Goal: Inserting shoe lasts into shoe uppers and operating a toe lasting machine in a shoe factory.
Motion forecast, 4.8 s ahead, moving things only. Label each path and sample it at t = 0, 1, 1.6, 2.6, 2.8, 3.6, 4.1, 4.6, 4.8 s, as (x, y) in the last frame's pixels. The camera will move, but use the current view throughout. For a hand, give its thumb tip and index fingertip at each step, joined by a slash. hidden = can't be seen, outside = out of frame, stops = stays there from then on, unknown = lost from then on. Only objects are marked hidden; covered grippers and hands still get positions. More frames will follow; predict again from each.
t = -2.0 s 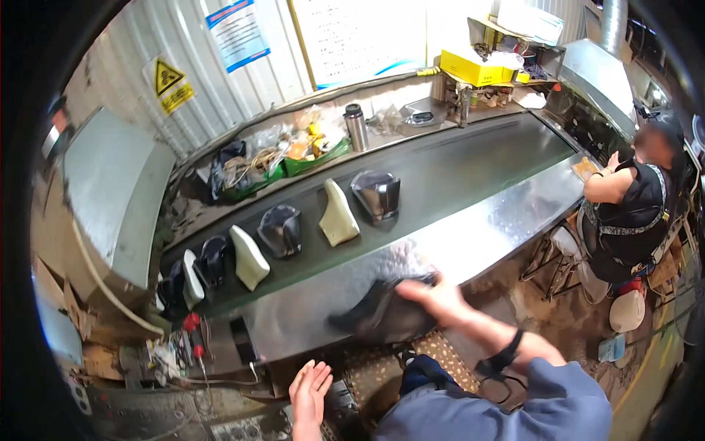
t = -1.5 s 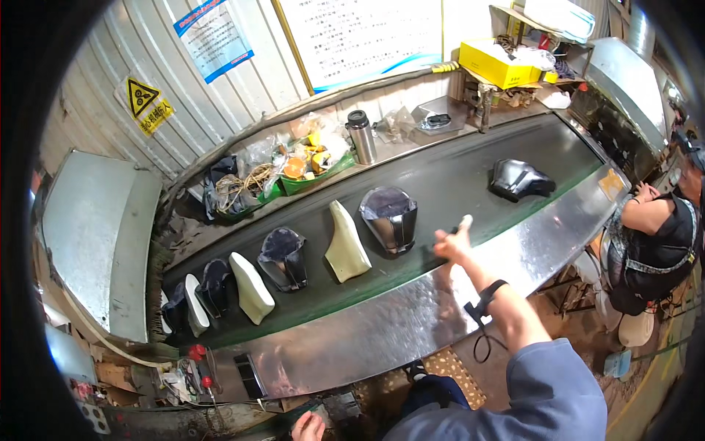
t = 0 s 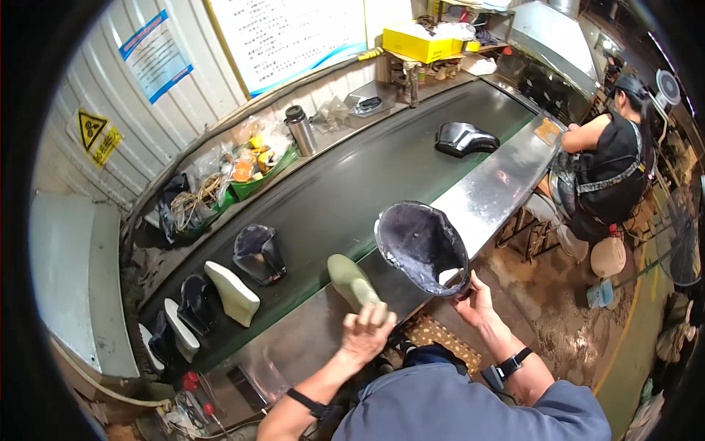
black leather shoe upper: (423, 248) (380, 316) (385, 315) outside outside outside outside stops
pale green shoe last: (355, 284) hidden (418, 337) outside outside hidden hidden outside outside
left hand: (382, 330)/(394, 316) (336, 284)/(337, 291) (356, 284)/(345, 293) outside unknown
right hand: (474, 269)/(457, 270) (412, 354)/(417, 311) (421, 352)/(414, 319) outside outside outside stops

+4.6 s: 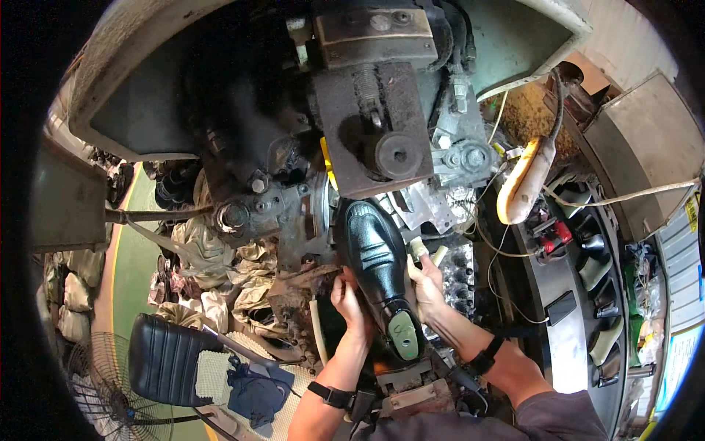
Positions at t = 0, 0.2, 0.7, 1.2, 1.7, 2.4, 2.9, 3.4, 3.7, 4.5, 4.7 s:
black leather shoe on a last: hidden hidden hidden hidden hidden (287, 412) (549, 421) outside outside stops
black leather shoe upper: (372, 256) (376, 257) (387, 256) (387, 256) (387, 256) (387, 256) hidden hidden hidden hidden hidden
black leather shoe upper: (609, 368) (609, 368) (609, 368) (609, 368) (609, 368) (609, 368) (609, 368) (609, 368) (609, 368) outside outside
pale green shoe last: (605, 342) (605, 342) (605, 342) (605, 342) (605, 342) (605, 342) (605, 342) (605, 342) (605, 342) (605, 360) (606, 356)
left hand: (342, 270)/(355, 274) (343, 271)/(355, 269) (313, 296)/(310, 286) (295, 345)/(311, 345) (376, 345)/(356, 334) (200, 391)/(211, 370) (496, 346)/(507, 334) (527, 375)/(517, 369) (526, 369)/(514, 363) (592, 375)/(591, 350) (587, 377)/(595, 347)
right hand: (407, 256)/(408, 243) (407, 257)/(406, 249) (439, 268)/(440, 259) (466, 325)/(463, 327) (481, 315)/(484, 312) (470, 387)/(480, 359) outside/(589, 427) outside (585, 409)/(586, 417) outside outside

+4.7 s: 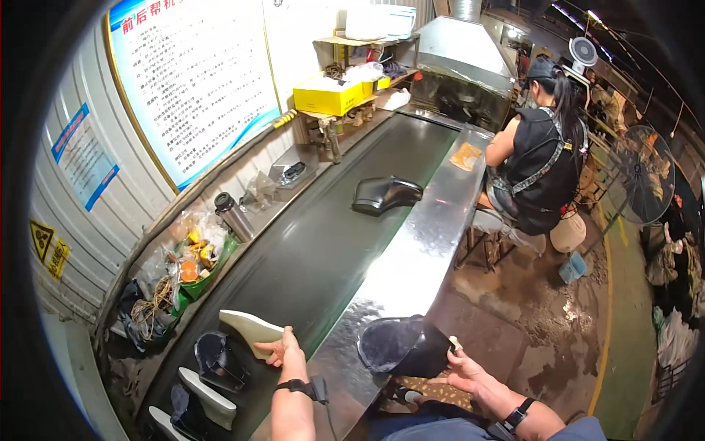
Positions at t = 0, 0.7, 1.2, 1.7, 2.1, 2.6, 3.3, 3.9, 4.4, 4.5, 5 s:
black leather shoe upper: (403, 346) (377, 316) (353, 388) (364, 385) (375, 388) (356, 408) hidden hidden hidden hidden hidden
pale green shoe last: (253, 333) (342, 371) (303, 365) (402, 395) (413, 398) (402, 419) hidden hidden hidden hidden hidden
left hand: (290, 328)/(254, 346) (389, 395)/(392, 385) (310, 363)/(314, 364) (310, 367)/(310, 371) (343, 365)/(321, 371) (308, 394)/(308, 397) unknown
right hand: (449, 351)/(447, 340) (433, 312)/(424, 317) (413, 412)/(411, 384) (406, 409)/(396, 374) (421, 408)/(405, 384) (424, 410)/(387, 371) unknown

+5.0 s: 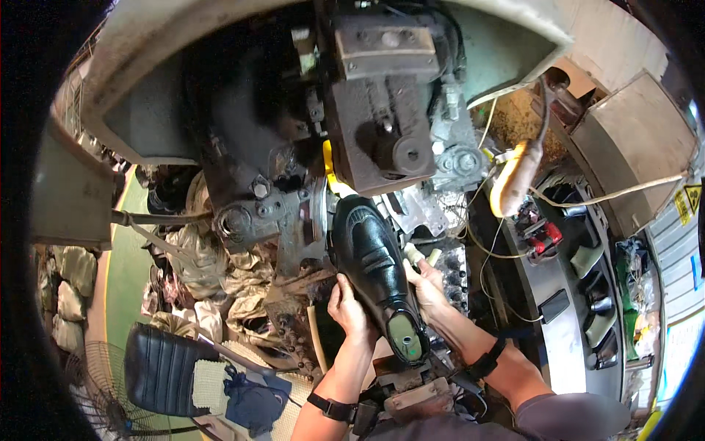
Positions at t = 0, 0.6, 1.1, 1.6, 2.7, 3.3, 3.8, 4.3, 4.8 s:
black leather shoe upper: hidden hidden (331, 386) (394, 426) (628, 438) hidden hidden hidden hidden
black leather shoe upper: (370, 256) (377, 265) (398, 254) stops
pale green shoe last: (404, 335) (414, 340) (435, 326) stops
black leather shoe upper: (605, 352) (605, 352) (605, 352) (605, 352) (605, 352) (605, 352) (629, 399) (578, 436) (591, 433)
pale green shoe last: (599, 329) (599, 329) (599, 329) (599, 329) (599, 329) (599, 329) (599, 329) (602, 340) (599, 383)
left hand: (339, 274)/(355, 272) (339, 275)/(356, 270) (329, 385)/(320, 377) (353, 420)/(347, 396) (531, 383)/(542, 355) (508, 389)/(505, 376) (567, 362)/(565, 356) (584, 362)/(593, 333) (571, 390)/(583, 391)
right hand: (404, 261)/(406, 247) (401, 264)/(399, 253) (474, 279)/(490, 271) (475, 276)/(489, 266) (593, 403)/(586, 392) (589, 389)/(585, 399) (600, 424)/(600, 429) outside outside

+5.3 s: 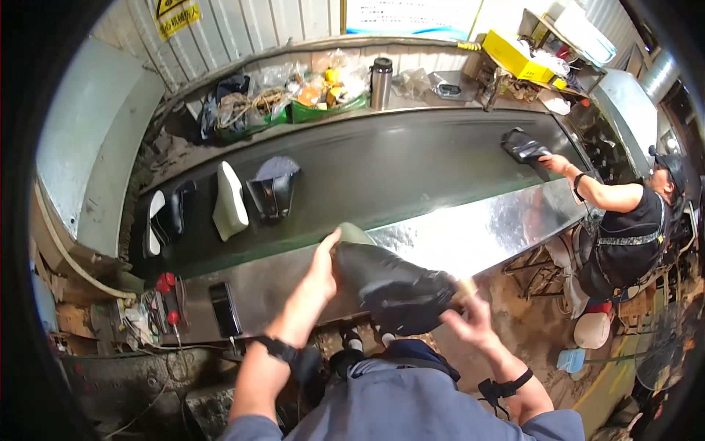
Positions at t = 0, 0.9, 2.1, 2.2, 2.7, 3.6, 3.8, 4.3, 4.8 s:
black leather shoe upper: (394, 287) (380, 291) (285, 421) (281, 433) outside outside outside outside outside
pale green shoe last: (352, 235) hidden (355, 425) (350, 435) outside outside outside outside outside
left hand: (345, 244)/(354, 246) (366, 253)/(339, 249) (209, 417)/(215, 416) (208, 436)/(211, 432) outside outside outside stops
right hand: (443, 313)/(449, 292) (401, 339)/(410, 296) (276, 389)/(266, 369) (270, 404)/(257, 384) outside outside outside outside outside

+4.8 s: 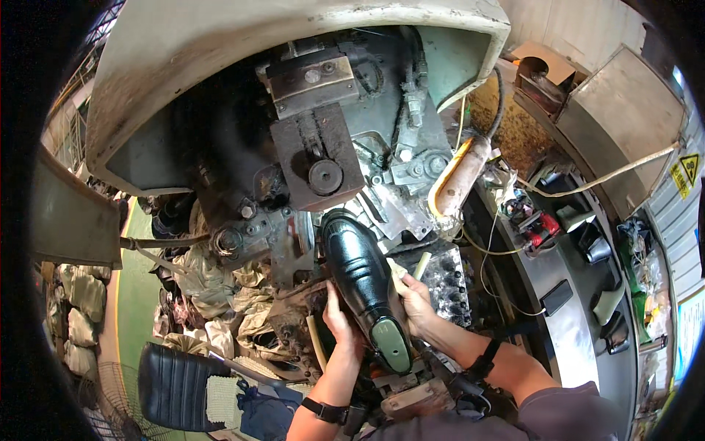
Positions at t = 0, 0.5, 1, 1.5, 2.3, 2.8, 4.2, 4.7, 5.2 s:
black leather shoe upper: (358, 270) (359, 266) (354, 261) (355, 259) (347, 263) (348, 263) (352, 262) (353, 265) (350, 284)
pale green shoe last: (391, 345) (398, 342) (390, 335) (384, 333) (372, 340) (374, 341) (387, 338) (389, 339) (372, 351)
right hand: (392, 273)/(385, 268) (396, 277)/(395, 266) (391, 274)/(388, 266) (397, 262)/(400, 252) (380, 276)/(378, 269) (382, 275)/(379, 268) (389, 273)/(386, 266) (387, 272)/(385, 261) (383, 275)/(381, 268)

